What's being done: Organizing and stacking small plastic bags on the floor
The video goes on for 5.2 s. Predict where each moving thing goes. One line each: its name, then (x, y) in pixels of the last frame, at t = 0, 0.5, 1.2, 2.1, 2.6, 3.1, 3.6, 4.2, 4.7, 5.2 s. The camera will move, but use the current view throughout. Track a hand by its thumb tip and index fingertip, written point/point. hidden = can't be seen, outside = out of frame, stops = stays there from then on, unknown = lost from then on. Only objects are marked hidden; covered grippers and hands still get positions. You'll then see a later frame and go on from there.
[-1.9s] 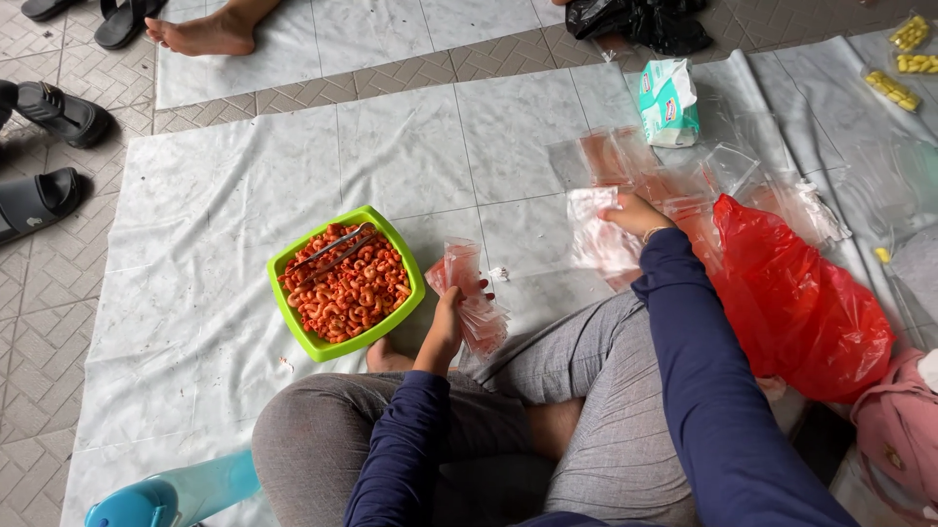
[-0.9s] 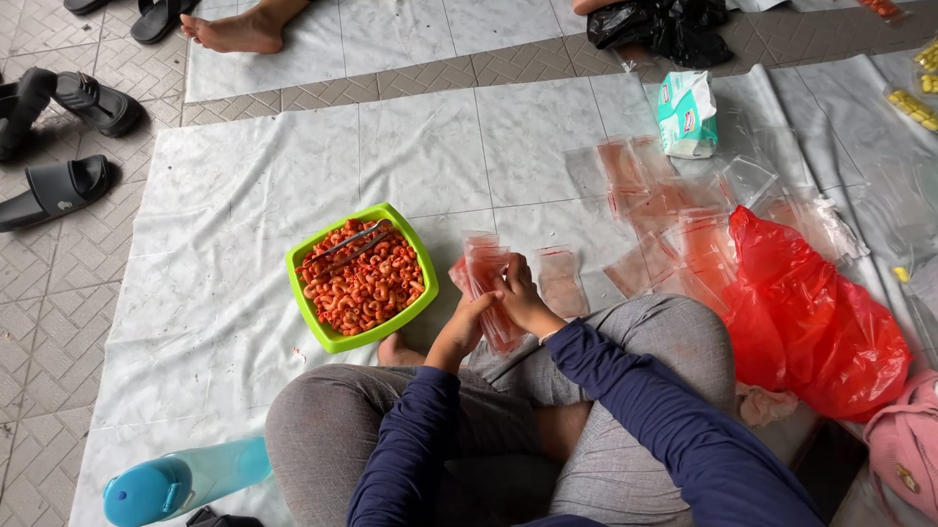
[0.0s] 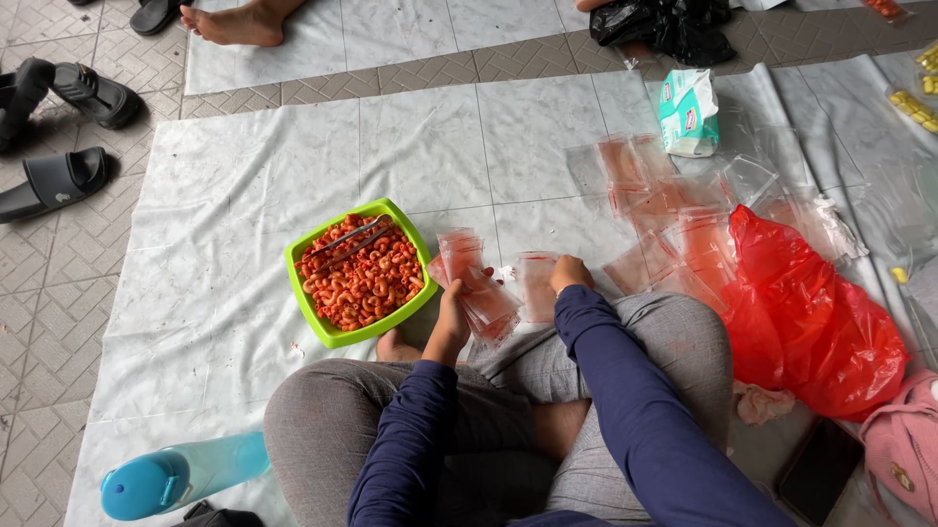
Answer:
stack of small clear zip bags: (473, 283) (470, 280) (469, 284) (484, 284) (493, 290) (496, 317) (472, 270) (485, 268) (492, 243) (491, 270)
left hand: (474, 276)/(475, 281) (471, 280)/(482, 268) (472, 288)/(476, 266) (486, 272)/(494, 266) (490, 296)/(497, 279) (483, 298)/(495, 306) (466, 277)/(479, 258) (479, 273)/(492, 264) (485, 272)/(443, 243) (505, 292)/(456, 234)
right hand: (562, 278)/(563, 272) (547, 268)/(551, 266) (646, 275)/(647, 267) (530, 256)/(541, 235) (551, 272)/(556, 262) (526, 299)/(524, 293) (547, 227)/(557, 211) (494, 271)/(498, 241) (508, 259)/(510, 225) (513, 286)/(499, 257)

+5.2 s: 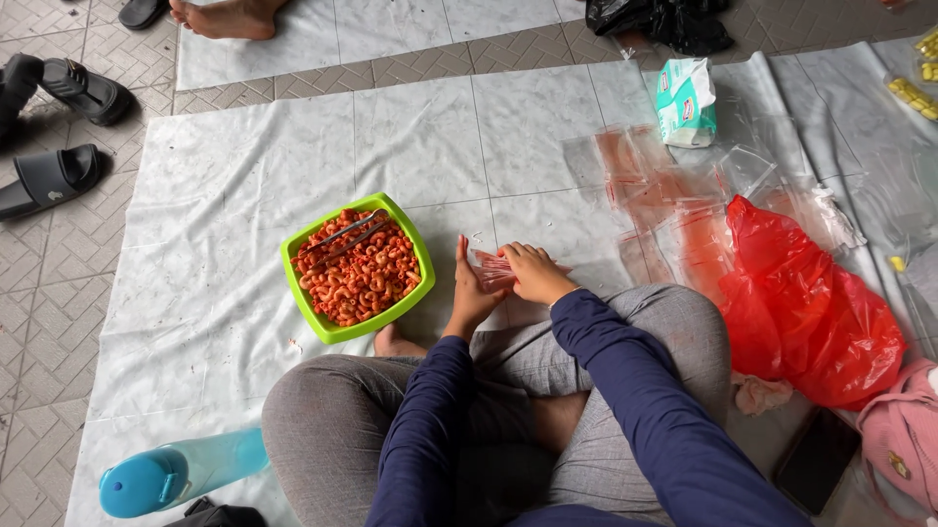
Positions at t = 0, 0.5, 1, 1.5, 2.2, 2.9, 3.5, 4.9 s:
stack of small clear zip bags: (495, 269) (509, 263) (501, 266) (510, 256) (510, 258) (510, 262) (500, 259) (493, 261)
left hand: (510, 292)/(460, 234) (491, 276)/(486, 260) (487, 276)/(485, 265) (483, 276)/(484, 270) (490, 285)/(492, 269) (492, 291)/(492, 271) (489, 277)/(480, 255) (479, 277)/(466, 264)
right hand: (517, 285)/(502, 256) (539, 270)/(540, 249) (530, 276)/(524, 244) (526, 288)/(568, 217) (530, 276)/(539, 229) (530, 279)/(537, 207) (525, 265)/(522, 244) (522, 265)/(518, 248)

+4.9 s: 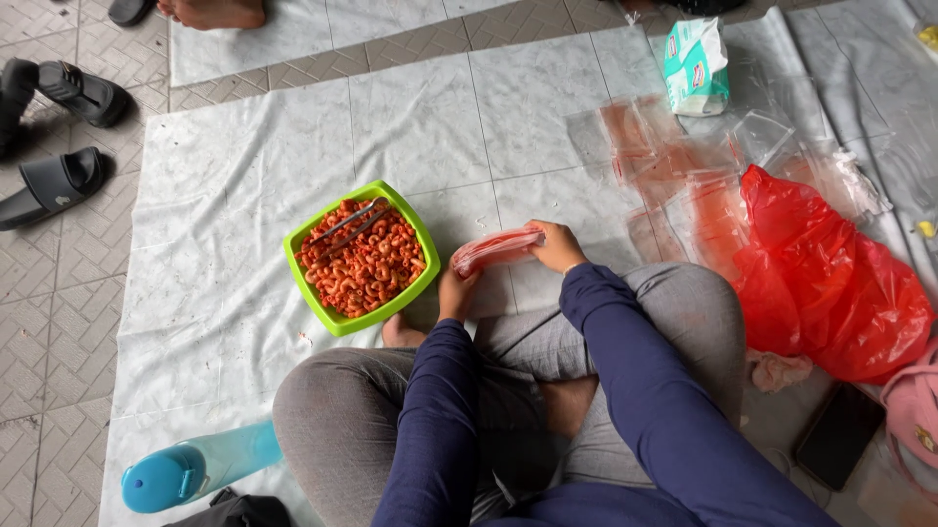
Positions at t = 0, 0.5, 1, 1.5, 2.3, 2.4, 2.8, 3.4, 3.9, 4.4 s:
stack of small clear zip bags: (495, 247) (496, 244) (527, 189) (555, 181) (556, 173) stops
thinner stack of small clear zip bags: hidden hidden hidden hidden hidden hidden hidden (646, 237) (523, 252) (515, 263)
left hand: (484, 263)/(470, 250) (483, 250)/(468, 246) (471, 247)/(466, 246) (473, 263)/(474, 253) (477, 251)/(479, 250) (479, 253)/(483, 252) (485, 264)/(485, 254) (501, 261)/(501, 247) (518, 247)/(527, 218) (514, 263)/(518, 225)
right hand: (528, 249)/(523, 231) (523, 243)/(524, 230) (550, 200)/(557, 196) (564, 199)/(577, 207) (609, 196)/(602, 216) (640, 190)/(635, 201) (669, 192)/(677, 195) (656, 198)/(654, 193) (541, 234)/(539, 225) (556, 202)/(558, 198)

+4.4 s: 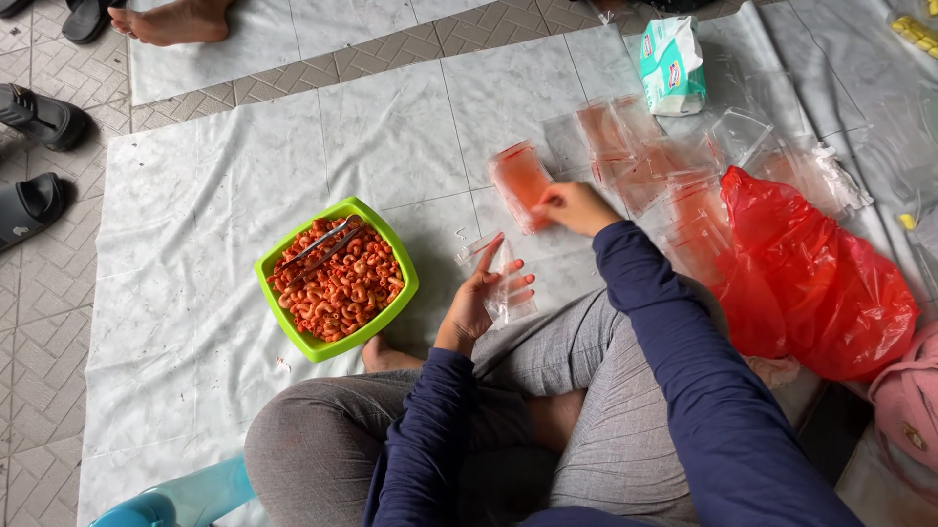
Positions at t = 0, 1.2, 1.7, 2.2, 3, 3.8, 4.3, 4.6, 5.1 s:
thinner stack of small clear zip bags: (497, 278) (487, 279) (477, 282) (480, 283) (496, 283) (485, 285) (483, 283) (484, 280) (486, 271)
red plastic carrier bag: (811, 274) (861, 281) (823, 283) stops
left hand: (496, 278)/(499, 238) (480, 265)/(491, 244) (477, 278)/(487, 255) (477, 279)/(485, 254) (490, 271)/(495, 246) (481, 281)/(488, 249) (481, 278)/(486, 247) (482, 271)/(488, 242) (475, 254)/(502, 249)
right hand: (537, 212)/(539, 207) (791, 272)/(800, 255) (703, 273)/(739, 217) (712, 216)/(713, 215) (503, 271)/(516, 254) (647, 248)/(666, 206) (661, 234)/(676, 212) (643, 197)/(656, 182) (501, 270)/(506, 255)

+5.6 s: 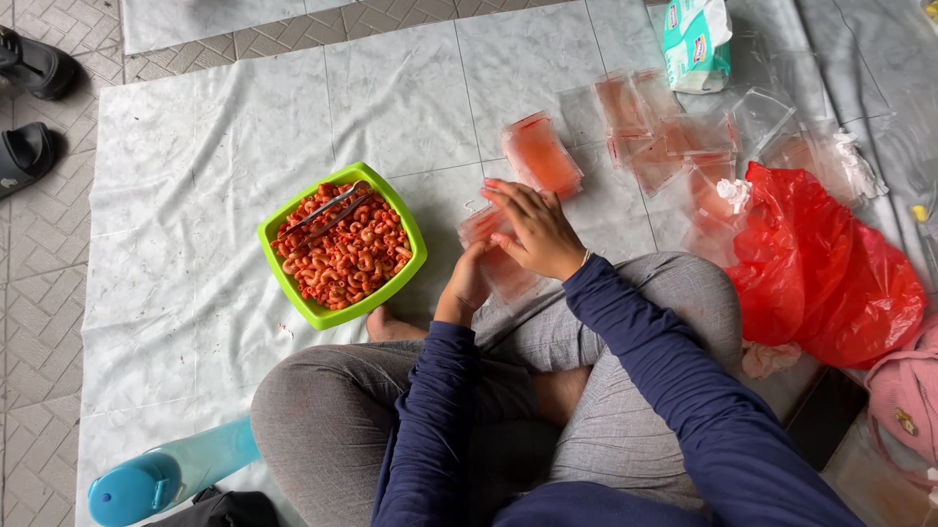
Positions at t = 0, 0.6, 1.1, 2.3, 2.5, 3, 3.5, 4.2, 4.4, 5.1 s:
thinner stack of small clear zip bags: (497, 253) (483, 258) (479, 257) (498, 256) (493, 258) (507, 271) (492, 256) (473, 258) stops
left hand: (492, 237)/(501, 237) (477, 228)/(495, 227) (478, 247)/(477, 233) (465, 219)/(502, 223) (480, 239)/(491, 239) (501, 246)/(514, 241) (436, 228)/(508, 228) (450, 216)/(461, 234) (453, 221)/(463, 236) (454, 239)/(464, 237)
right hand: (491, 238)/(487, 199) (562, 161)/(563, 164) (713, 224)/(737, 209) (526, 228)/(538, 246) (525, 239)/(539, 253) (528, 188)/(532, 192) (514, 264)/(519, 258) (645, 150)/(657, 142) (687, 184)/(705, 180) (691, 202)/(739, 186)

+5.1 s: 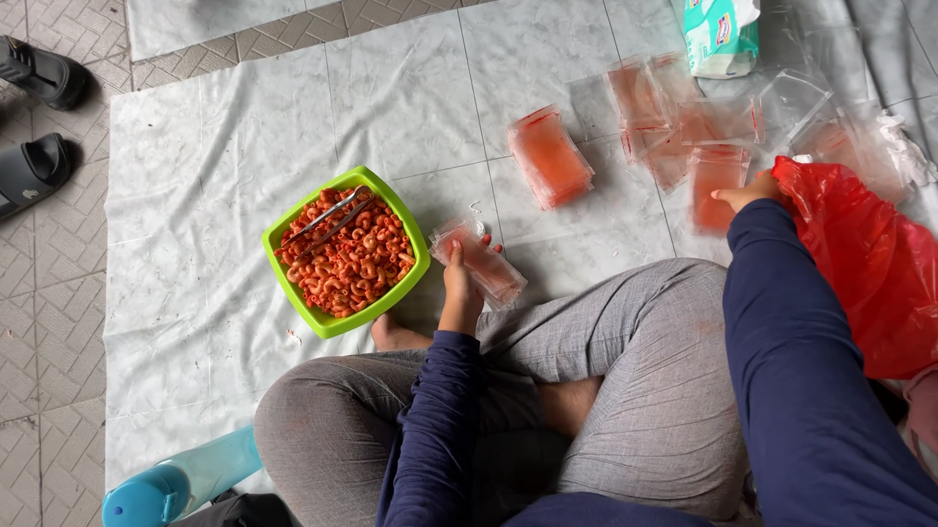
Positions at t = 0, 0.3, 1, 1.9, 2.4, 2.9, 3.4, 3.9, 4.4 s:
thinner stack of small clear zip bags: (478, 265) (479, 264) (484, 267) (480, 243) (497, 242) (496, 243) (488, 233) (484, 229) (482, 252)
left hand: (457, 241)/(468, 238) (460, 242)/(473, 240) (468, 243)/(472, 234) (494, 251)/(465, 229) (498, 269)/(464, 212) (485, 254)/(477, 232) (473, 252)/(453, 228) (473, 237)/(448, 221) (470, 258)/(452, 244)
right hand: (710, 196)/(764, 177) (702, 205)/(734, 197) (709, 158)/(724, 134) (515, 250)/(502, 216) (526, 250)/(517, 224) (523, 247)/(518, 218) (525, 231)/(524, 212) (511, 229)/(509, 211) (513, 232)/(522, 225)

